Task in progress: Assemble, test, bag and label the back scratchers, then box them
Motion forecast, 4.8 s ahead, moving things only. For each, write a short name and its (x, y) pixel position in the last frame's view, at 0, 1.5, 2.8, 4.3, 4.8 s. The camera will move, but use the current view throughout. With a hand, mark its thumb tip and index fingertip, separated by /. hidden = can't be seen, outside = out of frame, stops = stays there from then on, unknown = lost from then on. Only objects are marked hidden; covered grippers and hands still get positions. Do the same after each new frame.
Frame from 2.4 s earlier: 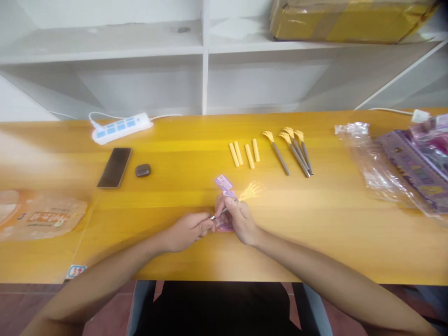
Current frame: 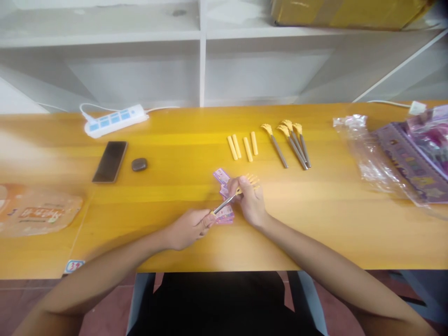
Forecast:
yellow telescopic back scratcher: (224, 204) (244, 162) (200, 141) (249, 90) (239, 87)
left hand: (218, 214)/(205, 228) (132, 163)/(133, 170) (184, 146)/(185, 151) (79, 104)/(89, 114) (76, 105)/(84, 117)
right hand: (242, 175)/(232, 198) (410, 137)/(387, 155) (238, 120)/(223, 138) outside/(426, 65) outside/(404, 55)

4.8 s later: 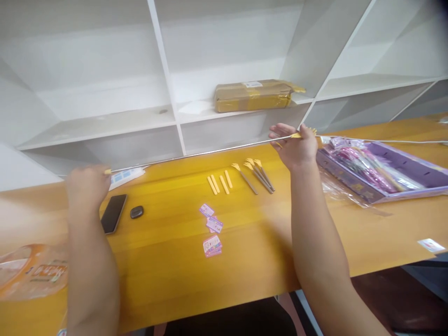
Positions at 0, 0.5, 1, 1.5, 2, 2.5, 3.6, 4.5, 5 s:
yellow telescopic back scratcher: (202, 153) (201, 154) (189, 178) (188, 177) (190, 165) (195, 156) (208, 156) (182, 177) (183, 177)
left hand: (101, 177)/(104, 183) (103, 176)/(107, 181) (173, 183)/(176, 187) (171, 182)/(174, 188) (147, 177)/(151, 180) (100, 176)/(106, 180) (122, 175)/(122, 180) (173, 183)/(175, 188) (174, 185)/(176, 189)
right hand: (301, 119)/(283, 128) (297, 122)/(277, 124) (207, 159)/(189, 162) (210, 159)/(191, 162) (234, 146)/(219, 146) (285, 131)/(270, 131) (292, 135)/(276, 133) (198, 172)/(201, 179) (310, 164)/(308, 170)

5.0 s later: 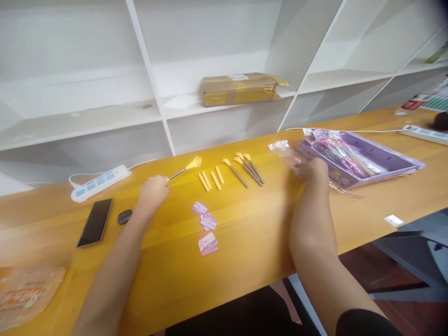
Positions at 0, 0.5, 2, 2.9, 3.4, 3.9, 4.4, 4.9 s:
yellow telescopic back scratcher: (173, 176) (174, 175) (242, 113) (212, 173) (207, 169) (201, 165) (184, 163) (167, 166)
clear plastic bag: (293, 161) hidden hidden (67, 173) (67, 173) hidden hidden hidden
left hand: (164, 185)/(166, 190) (171, 185)/(168, 187) (179, 172)/(173, 161) (127, 152)/(116, 153) (144, 157)/(138, 154) (154, 160)/(151, 159) (146, 158)/(142, 158) (156, 163)/(152, 163)

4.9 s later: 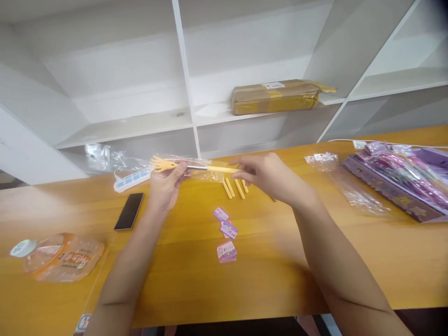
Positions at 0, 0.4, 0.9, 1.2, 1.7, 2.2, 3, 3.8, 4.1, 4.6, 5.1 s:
yellow telescopic back scratcher: (196, 167) (186, 169) (187, 170) (189, 172) (189, 173) (179, 168) (184, 168) (186, 161) (187, 159) (188, 162) (202, 169)
clear plastic bag: (153, 162) (166, 168) (173, 170) (180, 171) (183, 169) (177, 168) (181, 167) (182, 158) (184, 156) (187, 160) (199, 164)
left hand: (188, 164)/(184, 164) (193, 166)/(189, 166) (193, 166)/(190, 168) (194, 167)/(193, 169) (199, 170)/(199, 172) (196, 168)/(194, 169) (205, 172)/(199, 170) (220, 188)/(210, 178) (222, 193)/(213, 183) (220, 191)/(216, 186) (220, 207)/(221, 200)
right hand: (231, 174)/(232, 174) (235, 177)/(230, 174) (229, 181)/(237, 179) (233, 196)/(235, 180) (224, 203)/(223, 182) (229, 200)/(216, 173) (221, 185)/(222, 190) (215, 182)/(220, 176) (216, 184)/(227, 189) (218, 181)/(231, 193) (219, 204)/(226, 206)

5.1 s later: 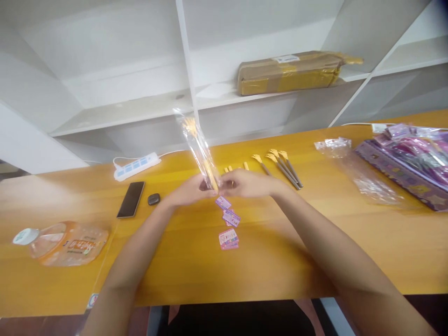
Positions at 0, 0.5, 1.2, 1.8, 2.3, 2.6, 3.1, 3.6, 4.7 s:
yellow telescopic back scratcher: (203, 156) (214, 235) (212, 264) (214, 281) (215, 284) (216, 284) (216, 277) (216, 279) (212, 279)
clear plastic bag: (200, 150) (213, 233) (212, 262) (212, 276) (214, 278) (215, 279) (215, 273) (215, 275) (212, 272)
purple label card: (232, 217) (232, 217) (232, 217) (229, 209) (212, 226) (212, 221) (222, 203) (220, 202) (215, 203)
left hand: (222, 196)/(223, 188) (205, 239)/(211, 229) (203, 218)/(198, 199) (207, 232)/(212, 216) (211, 234)/(217, 220) (214, 238)/(221, 224) (212, 238)/(208, 211) (211, 237)/(216, 211) (199, 230)/(208, 208)
right hand: (221, 193)/(229, 195) (205, 229)/(211, 235) (229, 218)/(234, 210) (230, 207)/(231, 208) (223, 233)/(224, 235) (221, 227)/(223, 230) (224, 207)/(227, 206) (224, 205)/(223, 192) (223, 207)/(224, 203)

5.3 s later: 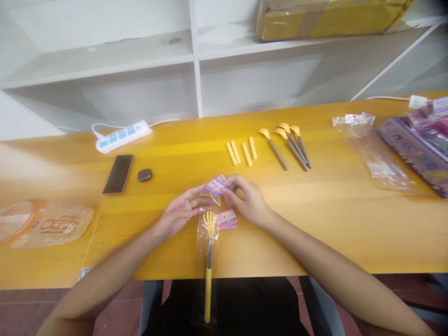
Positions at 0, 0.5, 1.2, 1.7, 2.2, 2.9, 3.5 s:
purple label card: (215, 188) (213, 192) (213, 194) (212, 199) (212, 202) (208, 206) (208, 204)
left hand: (195, 212)/(207, 187) (190, 208)/(208, 187) (193, 211)/(210, 187) (191, 209)/(208, 185) (194, 213)/(210, 186) (207, 209)/(211, 205) (208, 209)/(207, 208)
right hand: (223, 189)/(223, 187) (222, 191)/(220, 189) (224, 196)/(213, 188) (224, 200)/(211, 191) (221, 196)/(220, 179) (215, 212)/(211, 210) (210, 212)/(213, 203)

